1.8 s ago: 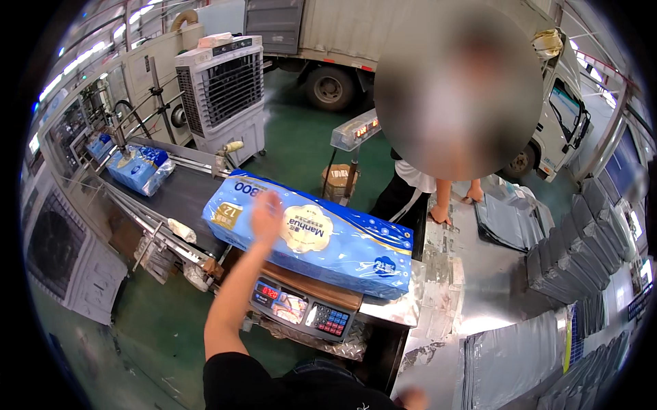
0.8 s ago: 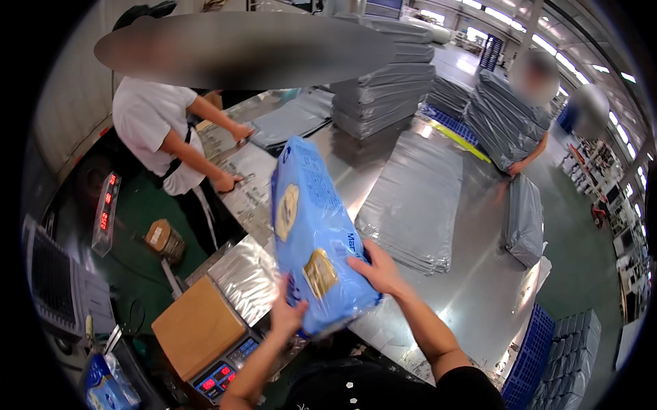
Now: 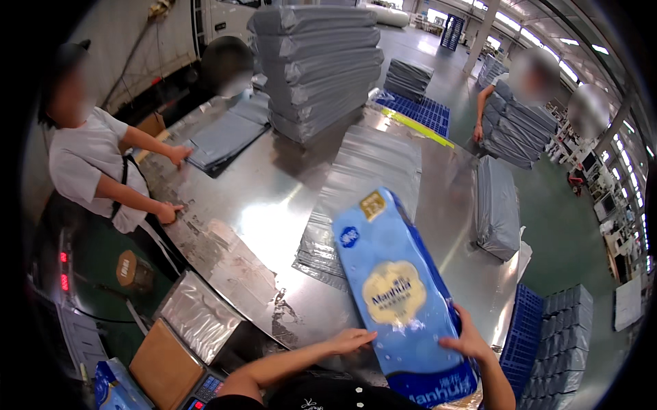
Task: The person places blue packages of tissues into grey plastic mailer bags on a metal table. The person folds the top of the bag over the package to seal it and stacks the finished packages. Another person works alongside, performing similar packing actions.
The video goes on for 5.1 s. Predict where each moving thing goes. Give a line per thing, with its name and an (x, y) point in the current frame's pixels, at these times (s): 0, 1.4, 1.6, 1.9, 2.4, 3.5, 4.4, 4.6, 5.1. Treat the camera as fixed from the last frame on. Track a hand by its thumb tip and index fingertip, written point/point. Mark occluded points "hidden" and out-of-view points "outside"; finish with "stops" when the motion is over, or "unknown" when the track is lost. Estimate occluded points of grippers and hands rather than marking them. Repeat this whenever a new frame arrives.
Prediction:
blue tissue package: (402, 299) (374, 271) (358, 261) (358, 261) (358, 261) hidden hidden hidden hidden
grey plastic mailer bag: (364, 174) (389, 162) (389, 157) (389, 164) (385, 253) (406, 259) (407, 267) stops
left hand: (370, 333)/(370, 328) (350, 196)/(352, 193) (346, 192)/(344, 183) (344, 198)/(341, 200) (285, 348)/(283, 346) (317, 323)/(316, 322) (317, 331)/(323, 332) (321, 333)/(327, 333) (326, 328)/(329, 331)
right hand: (437, 344)/(452, 307) (401, 279)/(401, 276) (402, 255)/(406, 250) (400, 225)/(400, 222) (373, 355)/(373, 353) (373, 353)/(378, 349) (333, 335)/(333, 331) (329, 338)/(329, 332) (340, 345)/(339, 340)

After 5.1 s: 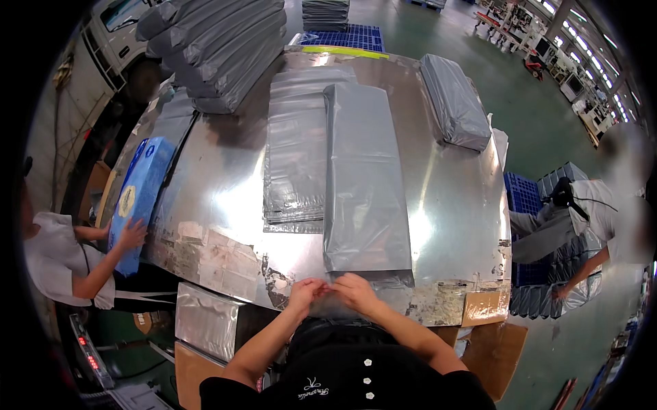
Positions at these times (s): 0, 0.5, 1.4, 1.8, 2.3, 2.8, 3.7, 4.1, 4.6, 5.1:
grey plastic mailer bag: (365, 182) (366, 184) (365, 176) (368, 174) (367, 173) (368, 171) (370, 169) (376, 158) (424, 114) (472, 91)
left hand: (320, 280)/(324, 281) (315, 277)/(317, 284) (355, 267)/(372, 253) (364, 266)/(374, 249) (365, 261)/(372, 248) (360, 265)/(366, 251) (317, 248)/(316, 245) (328, 220)/(327, 212) (391, 140)/(391, 149) (460, 101)/(458, 104)
right hand: (339, 292)/(334, 287) (368, 308)/(362, 302) (374, 287)/(371, 279) (370, 291)/(370, 283) (369, 294)/(367, 286) (380, 262)/(380, 255) (418, 249)/(419, 248) (406, 218)/(409, 214) (467, 172)/(461, 158) (505, 117)/(496, 117)

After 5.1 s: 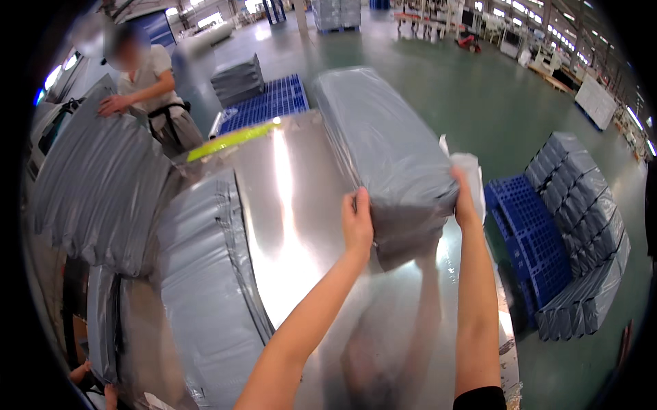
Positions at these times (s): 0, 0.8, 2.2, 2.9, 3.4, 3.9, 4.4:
grey plastic mailer bag: (385, 149) (385, 174) (386, 173) (395, 174) (392, 176) (390, 175) (388, 171)
left hand: (360, 192)/(363, 192) (325, 321)/(320, 311) (327, 315)/(332, 303) (388, 285)/(390, 281) (390, 282)/(389, 279) (382, 281)/(383, 283) (376, 263)/(376, 260)
right hand: (463, 166)/(447, 165) (431, 287)/(433, 279) (439, 281)/(432, 275) (437, 295)/(435, 291) (426, 292)/(428, 290) (434, 282)/(430, 282) (444, 238)/(454, 236)

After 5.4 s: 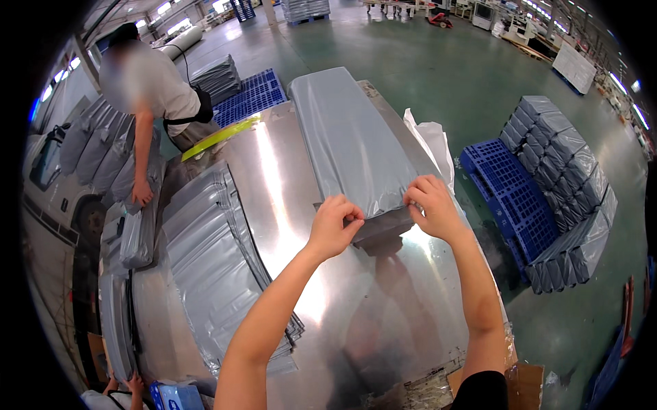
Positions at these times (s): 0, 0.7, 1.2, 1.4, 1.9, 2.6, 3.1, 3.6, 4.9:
blue tissue package: (178, 398) (178, 398) (178, 398) (178, 398) outside (338, 344) (328, 394) (290, 343) hidden
grey plastic mailer bag: (212, 258) (212, 258) (212, 258) (212, 258) (212, 258) (212, 258) (211, 270) (201, 252) (253, 348)
left hand: (360, 221)/(358, 219) (360, 222)/(364, 220) (244, 257)/(230, 245) (157, 354)/(149, 349) outside (227, 362)/(225, 357) (206, 330)/(202, 330) (191, 309)/(189, 306) outside
right hand: (413, 207)/(409, 201) (396, 215)/(396, 210) (387, 217)/(389, 191) (434, 225)/(443, 211) (241, 389)/(243, 376) outside/(331, 378) outside/(335, 394) (304, 344)/(298, 337) (331, 409)/(328, 406)

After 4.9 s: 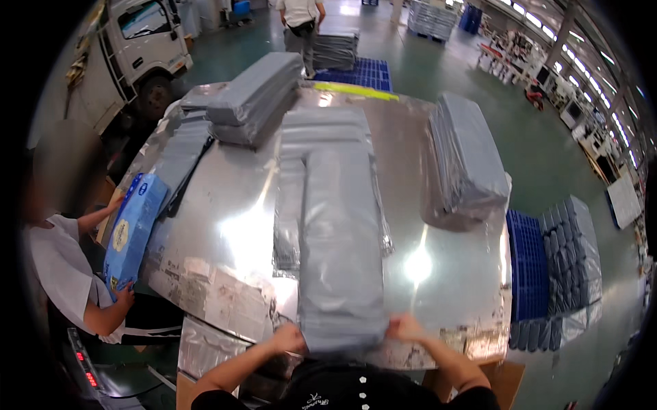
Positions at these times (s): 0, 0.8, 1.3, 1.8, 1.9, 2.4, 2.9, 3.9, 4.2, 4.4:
grey plastic mailer bag: (342, 251) (353, 230) (353, 228) (351, 226) (347, 221) (350, 221) (350, 221) (350, 212) (353, 200) (392, 186)
left hand: (306, 337)/(301, 340) (321, 329)/(318, 329) (308, 329)/(314, 329) (340, 320)/(347, 310) (346, 312)/(355, 304) (345, 306)/(356, 298) (344, 306)/(353, 299) (311, 283)/(312, 279) (317, 250)/(320, 248) (358, 224)/(359, 222)
right hand: (392, 327)/(388, 324) (357, 300)/(355, 290) (323, 329)/(324, 325) (467, 328)/(468, 323) (397, 340)/(393, 332) (363, 332)/(361, 324) (369, 314)/(365, 307) (394, 268)/(392, 268) (391, 248)/(392, 238) (447, 232)/(445, 210)

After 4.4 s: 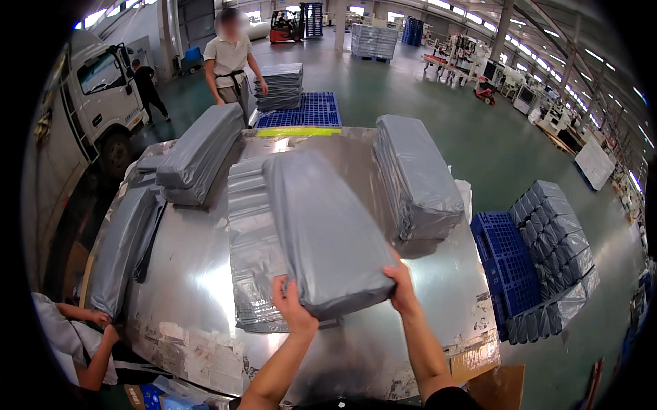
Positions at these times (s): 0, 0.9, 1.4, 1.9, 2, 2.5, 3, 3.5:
grey plastic mailer bag: (326, 234) (423, 167) stops
blue tissue package: (164, 400) (164, 400) outside (148, 366) (170, 326) (380, 325) (324, 335) (302, 276)
grey plastic mailer bag: (255, 246) (255, 246) (255, 246) (255, 246) (255, 246) (255, 246) (278, 221) (271, 196)
left hand: (291, 282)/(293, 280) (181, 362)/(177, 359) outside (160, 323)/(165, 326) (178, 298)/(185, 297) (260, 289)/(257, 281) (259, 262)/(253, 262) (252, 247)/(251, 243)
right hand: (386, 271)/(384, 247) (423, 258)/(422, 256) outside (242, 334)/(254, 300) (266, 306)/(287, 254) (394, 332)/(413, 290) (376, 318)/(365, 321) (325, 284)/(326, 283)

